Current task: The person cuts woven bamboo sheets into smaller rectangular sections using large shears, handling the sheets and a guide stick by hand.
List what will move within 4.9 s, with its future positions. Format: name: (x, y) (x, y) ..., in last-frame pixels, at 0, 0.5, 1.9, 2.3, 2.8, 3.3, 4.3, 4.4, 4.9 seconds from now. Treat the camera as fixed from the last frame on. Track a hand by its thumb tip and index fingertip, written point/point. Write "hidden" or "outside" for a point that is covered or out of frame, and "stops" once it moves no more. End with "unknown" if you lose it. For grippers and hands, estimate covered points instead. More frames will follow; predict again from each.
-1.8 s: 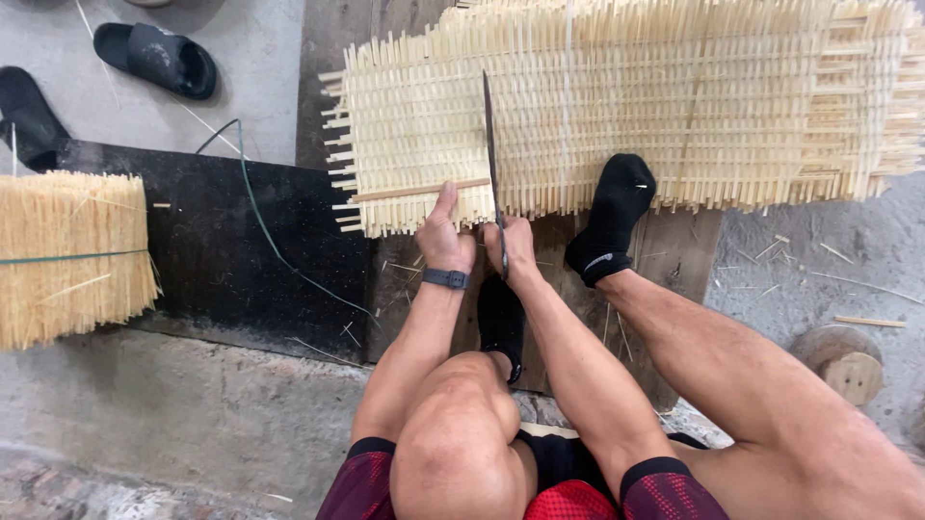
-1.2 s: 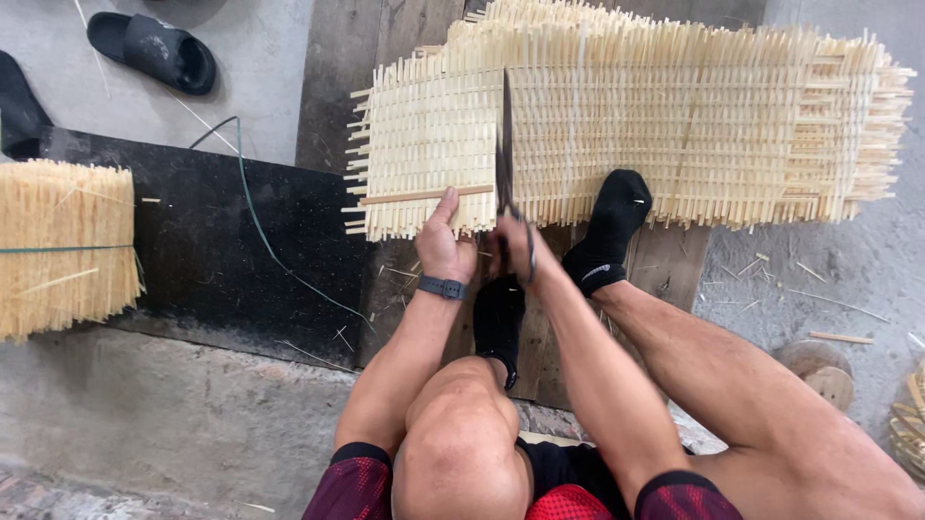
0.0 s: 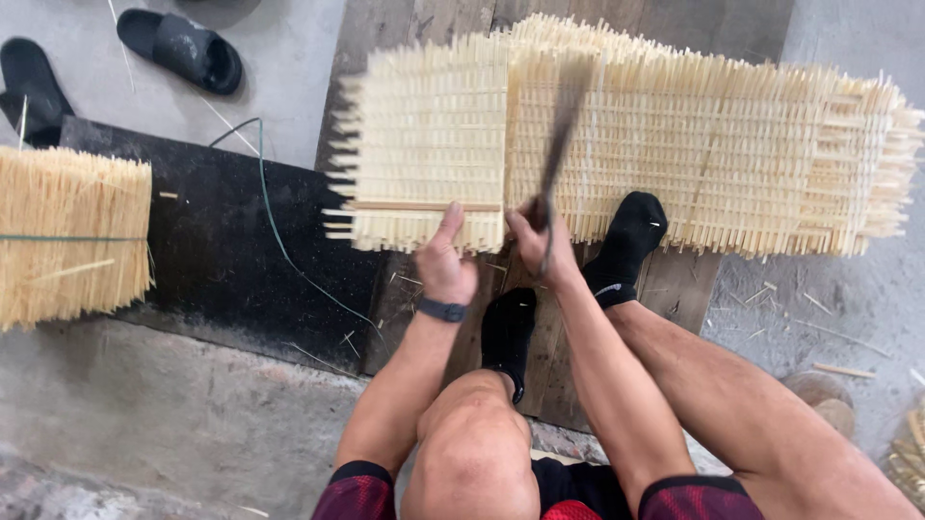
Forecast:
large black metal shears: (552, 170) (426, 233) (788, 238) outside (846, 248) (518, 175) (544, 355) (543, 333) (540, 303)
thin bamboo guide stick: (425, 207) (386, 234) (764, 161) outside (672, 211) (473, 213) (484, 200) stops
woven bamboo sheet: (694, 156) (694, 156) (684, 140) (658, 131) (580, 146) (580, 188) (555, 180) stops
small woven bamboo section: (425, 144) (385, 190) (288, 250) stops
left hand: (452, 210)/(445, 195) (382, 278)/(379, 261) (532, 196)/(487, 167) (527, 177)/(522, 164) (466, 191)/(464, 156) (445, 221)/(444, 197) (448, 195)/(447, 176) stops
right hand: (511, 211)/(518, 217) (428, 267)/(438, 250) (668, 241)/(687, 233) (892, 333)/(921, 342) (694, 282)/(715, 270) (526, 226)/(530, 219) (535, 380)/(537, 389) (528, 356)/(528, 369) (524, 325)/(528, 346)

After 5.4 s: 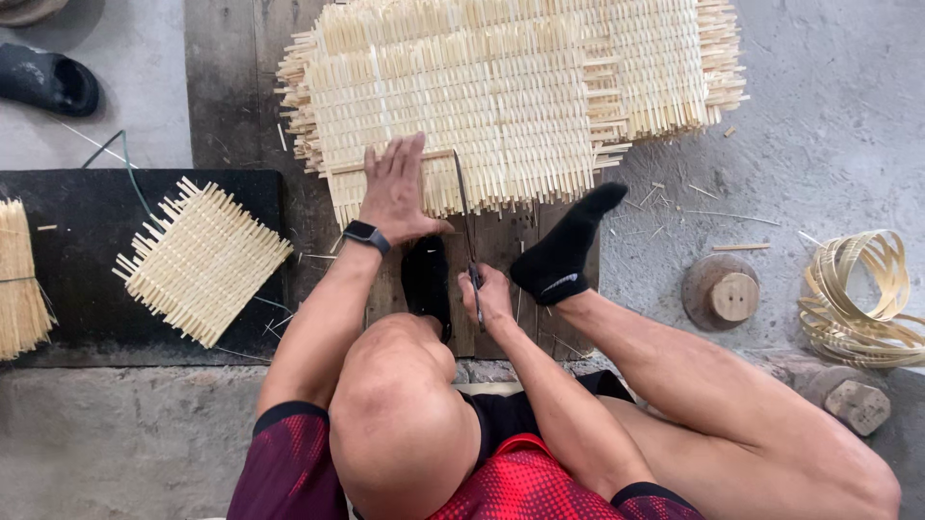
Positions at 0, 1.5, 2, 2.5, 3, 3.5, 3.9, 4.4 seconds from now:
large black metal shears: (470, 243) (469, 203) (464, 177) (462, 131) (464, 120) (440, 226) (475, 267) hidden
thin bamboo guide stick: (393, 162) (402, 197) (398, 194) (398, 186) (402, 182) (354, 147) (373, 173) hidden
woven bamboo sheet: (462, 118) (492, 129) (517, 116) (537, 110) (537, 110) (537, 110) (537, 110) (536, 168)
small woven bamboo section: hidden (397, 143) (395, 140) (394, 130) (399, 129) (339, 90) (370, 87) (516, 152)
left hand: (440, 226)/(416, 138) (431, 213)/(440, 189) (425, 208)/(437, 185) (423, 198)/(436, 173) (422, 191)/(435, 166) (350, 163)/(347, 133) (363, 195)/(360, 163) (497, 269)/(524, 247)
right hand: (462, 276)/(469, 283) (461, 237)/(464, 242) (468, 214)/(460, 223) (465, 185)/(453, 188) (471, 167)/(452, 171) (442, 256)/(467, 252) (474, 298)/(500, 271) (551, 207)/(546, 179)

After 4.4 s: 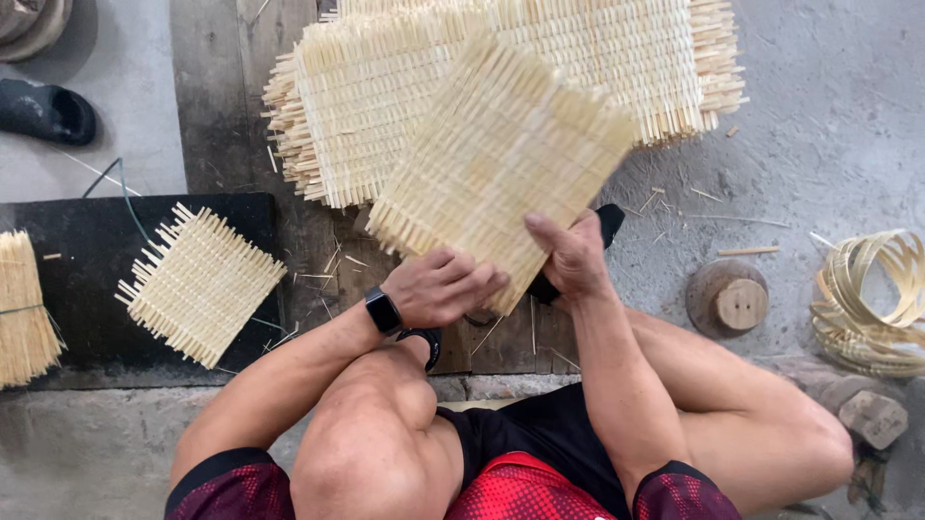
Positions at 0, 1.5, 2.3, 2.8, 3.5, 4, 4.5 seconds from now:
thin bamboo guide stick: hidden (244, 325) (289, 322) (322, 318) (499, 201) (531, 208) (693, 180)
small woven bamboo section: (491, 170) (179, 219) (212, 274) (170, 297) stops
long woven bamboo sheet: (506, 87) (506, 87) (506, 87) (506, 87) (513, 86) (517, 70) (590, 67)
left hand: (480, 287)/(505, 266) (225, 289)/(218, 293) (252, 298)/(257, 300) (259, 264)/(302, 268) (319, 192)/(312, 207) (338, 194)/(323, 186) (349, 204)/(344, 193)
right hand: (538, 221)/(535, 190) (603, 244)/(602, 248) (613, 247)/(615, 256) (444, 293)/(443, 268) (492, 233)/(483, 237) (503, 211)/(492, 237) (668, 155)/(654, 147)

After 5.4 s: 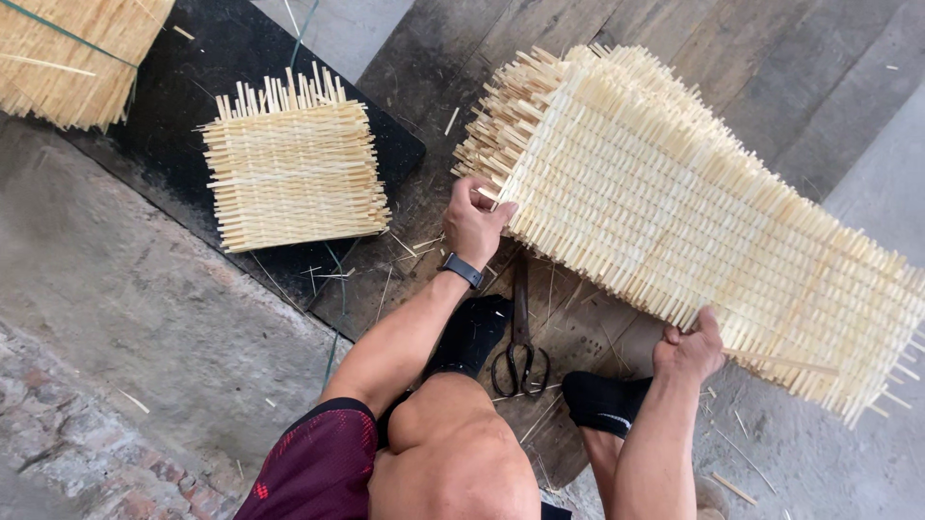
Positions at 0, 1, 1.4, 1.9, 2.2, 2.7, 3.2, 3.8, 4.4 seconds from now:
thin bamboo guide stick: (773, 361) (755, 333) (809, 452) (768, 394) (763, 383) (791, 384) (771, 364) (668, 293) (553, 214)
long woven bamboo sheet: (701, 231) (703, 217) (829, 246) (712, 234) (703, 230) (704, 231) (705, 227) (697, 222) (686, 225)
left hand: (512, 205)/(485, 185) (547, 207)/(540, 196) (630, 301)/(633, 283) (524, 214)/(507, 215) (528, 212)/(490, 197) (524, 218)/(483, 192) (527, 221)/(508, 199) (535, 213)/(531, 201) (533, 217)/(536, 209)
right hand: (710, 309)/(712, 307) (722, 320)/(698, 331) (821, 424)/(808, 374) (720, 334)/(725, 322) (706, 329)/(706, 323) (718, 326)/(717, 325) (710, 319)/(710, 315) (672, 315)/(675, 308) (575, 233)/(572, 223)

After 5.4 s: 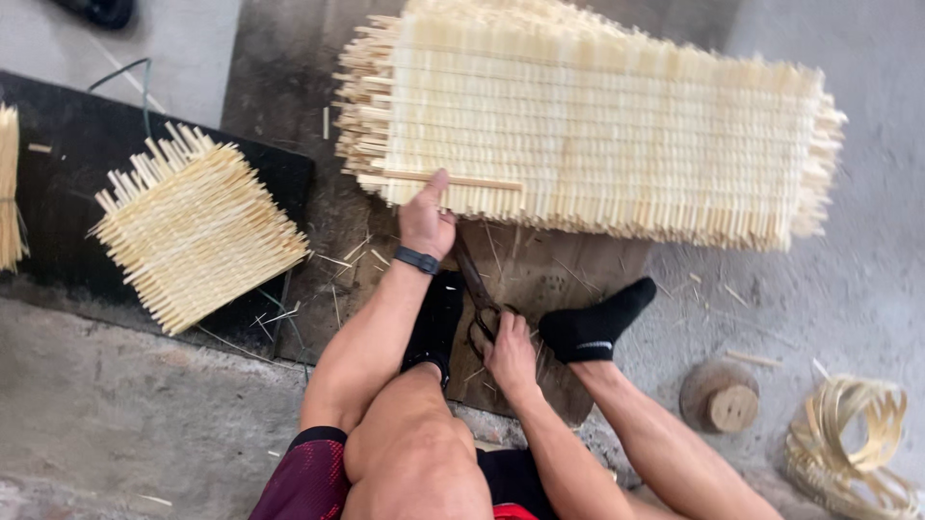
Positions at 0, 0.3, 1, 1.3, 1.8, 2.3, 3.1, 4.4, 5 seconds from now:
large black metal shears: (480, 296) (488, 307) (527, 254) (527, 255) (521, 247) (516, 246) (514, 219) (538, 170) (533, 146)
thin bamboo guide stick: (452, 181) (448, 175) (442, 176) (440, 171) (447, 174) (441, 177) (438, 198) (454, 204) (455, 202)
long woven bamboo sheet: (593, 133) (594, 132) (598, 135) (599, 130) (597, 131) (586, 132) (592, 142) (648, 149) (673, 160)
left hand: (439, 172)/(443, 171) (436, 170)/(437, 164) (435, 169)/(432, 161) (432, 167)/(431, 161) (434, 169)/(431, 164) (476, 183)/(476, 178) (471, 200)/(474, 197) (484, 205)/(489, 199) (482, 203)/(490, 200)
right hand: (486, 343)/(506, 317) (498, 353)/(509, 334) (501, 275)/(495, 290) (502, 277)/(494, 279) (496, 277)/(496, 293) (494, 269)/(492, 286) (493, 246)/(494, 269) (521, 204)/(503, 215) (517, 186)/(506, 194)

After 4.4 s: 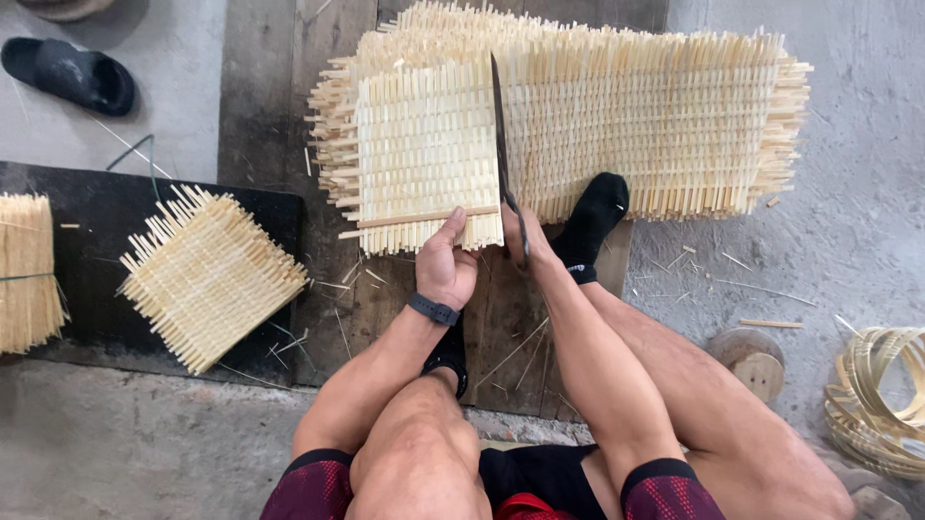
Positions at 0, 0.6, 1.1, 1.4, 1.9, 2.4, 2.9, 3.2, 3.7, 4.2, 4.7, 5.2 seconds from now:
large black metal shears: (503, 170) (500, 150) (494, 193) (499, 273) (498, 282) (496, 293) (496, 293) (496, 293) (496, 293) (496, 293) (496, 293) (507, 288)
thin bamboo guide stick: (428, 217) (428, 215) (407, 208) (322, 233) (348, 259) (439, 232) (505, 216) (564, 178) (566, 173) (555, 172) (552, 170) (564, 156)
long woven bamboo sheet: (614, 130) (641, 135) (641, 135) (641, 135) (641, 135) (641, 135) (641, 135) (641, 135) (641, 135) (640, 137) (633, 133) (621, 134)
small woven bamboo section: (428, 156) (428, 157) (407, 140) (313, 148) (384, 192) (185, 282) (239, 269) (207, 278) stops
left hand: (455, 212)/(461, 206) (453, 210)/(461, 206) (435, 209)/(442, 208) (369, 233)/(368, 244) (402, 285)/(401, 272) (191, 340)/(175, 321) (228, 323)/(205, 314) (226, 285)/(167, 275) (530, 186)/(489, 158) (527, 183)/(521, 161) (524, 179)/(517, 165) (537, 156)/(527, 138)
right hand: (499, 206)/(486, 220) (497, 191)/(489, 201) (488, 234)/(500, 240) (492, 307)/(526, 294) (401, 305)/(405, 282) (449, 286)/(453, 280) (503, 274)/(512, 273) (544, 244)/(552, 244) (627, 193)/(621, 183) (614, 171)/(606, 163) (608, 170)/(600, 163) (497, 314)/(522, 292)

